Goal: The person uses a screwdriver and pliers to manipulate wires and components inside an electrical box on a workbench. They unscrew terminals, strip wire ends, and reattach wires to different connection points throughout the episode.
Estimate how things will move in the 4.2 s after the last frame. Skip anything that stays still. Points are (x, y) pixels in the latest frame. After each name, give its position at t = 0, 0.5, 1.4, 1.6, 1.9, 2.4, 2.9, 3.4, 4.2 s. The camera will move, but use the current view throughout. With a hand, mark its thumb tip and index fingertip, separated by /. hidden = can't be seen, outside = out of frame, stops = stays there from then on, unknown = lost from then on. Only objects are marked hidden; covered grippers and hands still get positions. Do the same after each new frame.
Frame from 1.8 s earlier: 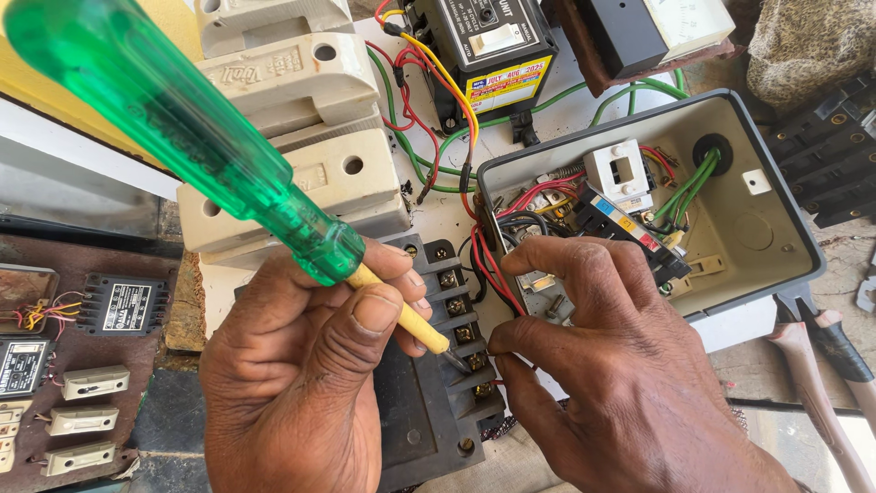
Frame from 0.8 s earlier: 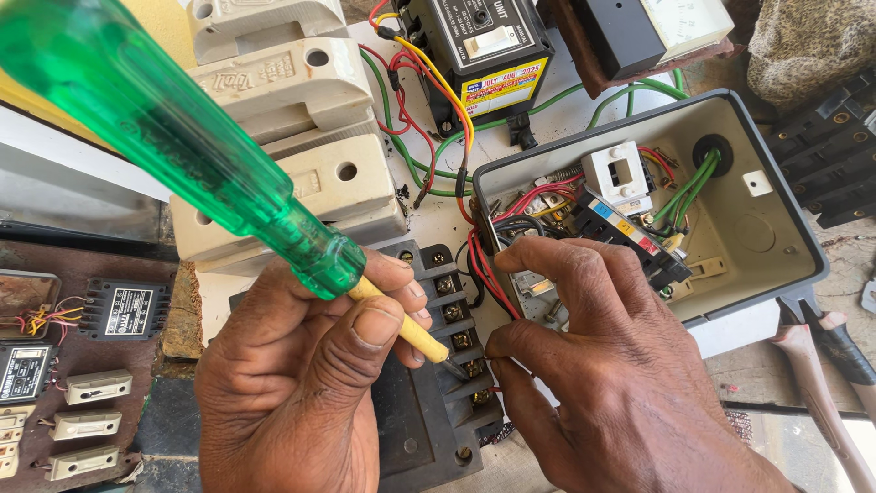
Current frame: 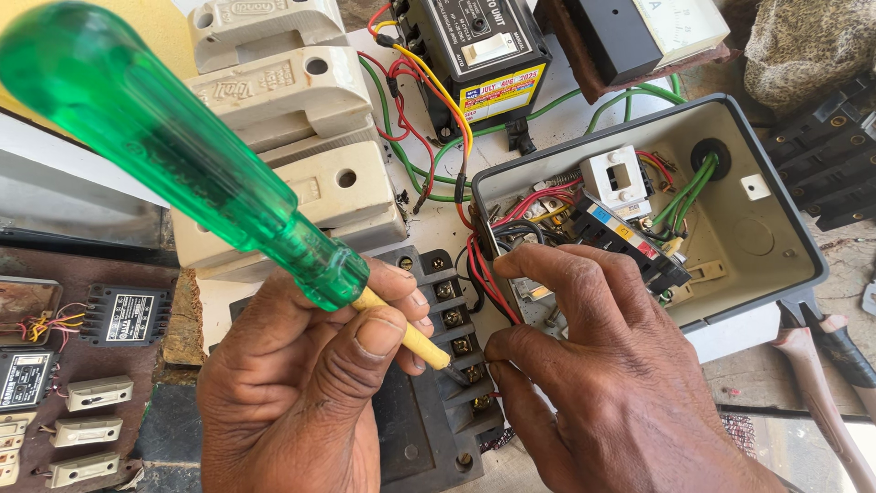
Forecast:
green-handled screwdriver: (246, 205) (247, 205) (256, 206) (257, 204) (264, 206) (265, 208) (267, 216) (306, 254) (510, 471)
left hand: (382, 318)/(378, 283) (380, 320)/(383, 287) (387, 323)/(392, 286) (391, 327)/(393, 284) (395, 330)/(393, 289) (394, 326)/(393, 287) (390, 334)/(389, 293) (416, 343)/(408, 308) (503, 425)/(541, 368)
right hand: (496, 379)/(499, 351) (497, 383)/(500, 359) (511, 377)/(509, 358) (511, 381)/(512, 363) (498, 379)/(501, 353) (495, 392)/(496, 352) (506, 383)/(506, 356) (542, 377)/(523, 343) unknown

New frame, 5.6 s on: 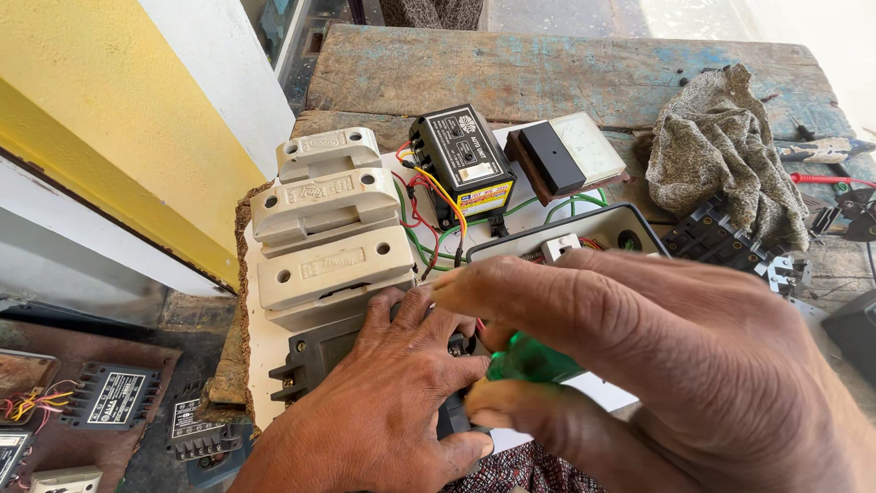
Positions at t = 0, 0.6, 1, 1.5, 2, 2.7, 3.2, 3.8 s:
green-handled screwdriver: (527, 362) (523, 374) (542, 377) (526, 373) (523, 367) (496, 358) (496, 334) (472, 340)
left hand: (485, 453)/(494, 382) (465, 380)/(481, 351) (475, 388)/(494, 353) (442, 411)/(476, 394) (454, 404)/(474, 394) (446, 385)/(482, 380) (450, 374)/(486, 376) (443, 369)/(491, 385)
right hand: (508, 414)/(475, 277) (533, 381)/(487, 331) (527, 390)/(495, 339) (514, 389)/(487, 345) (527, 386)/(504, 335) (499, 378)/(464, 277) (475, 374)/(458, 273) (455, 362)/(419, 251)

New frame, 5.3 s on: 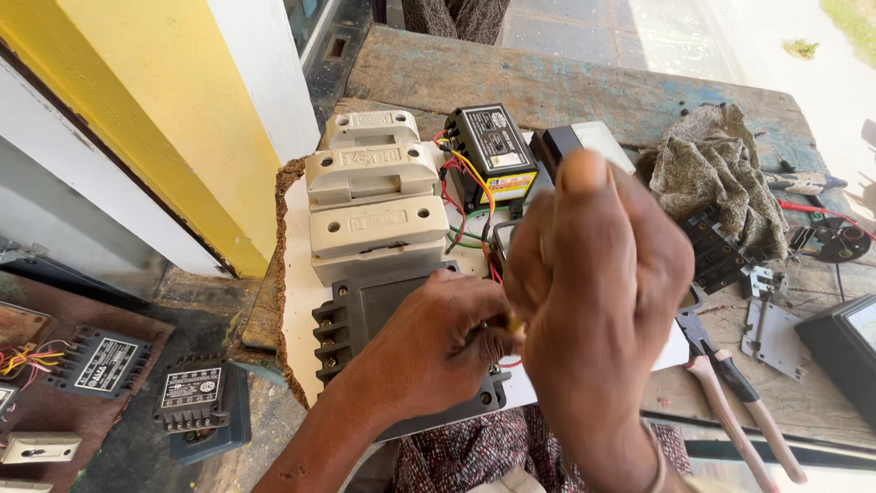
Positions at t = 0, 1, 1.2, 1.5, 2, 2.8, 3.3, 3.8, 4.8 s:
green-handled screwdriver: (537, 290) (522, 282) (512, 280) hidden hidden (544, 264) (788, 290) (691, 324) hidden
left hand: (518, 343)/(510, 326) (531, 339)/(496, 333) (527, 326)/(513, 318) (528, 331)/(522, 323) (525, 322)/(528, 322) (527, 343)/(506, 332) (507, 373)/(525, 333) (529, 412)/(505, 354) (484, 297)/(471, 285)
right hand: (592, 168)/(559, 263) (573, 166)/(578, 255) (516, 161)/(525, 246) (557, 184)/(576, 270) (548, 164)/(584, 253) (560, 129)/(575, 225) (786, 182)/(780, 188) (673, 239)/(670, 226) (548, 323)/(539, 297)

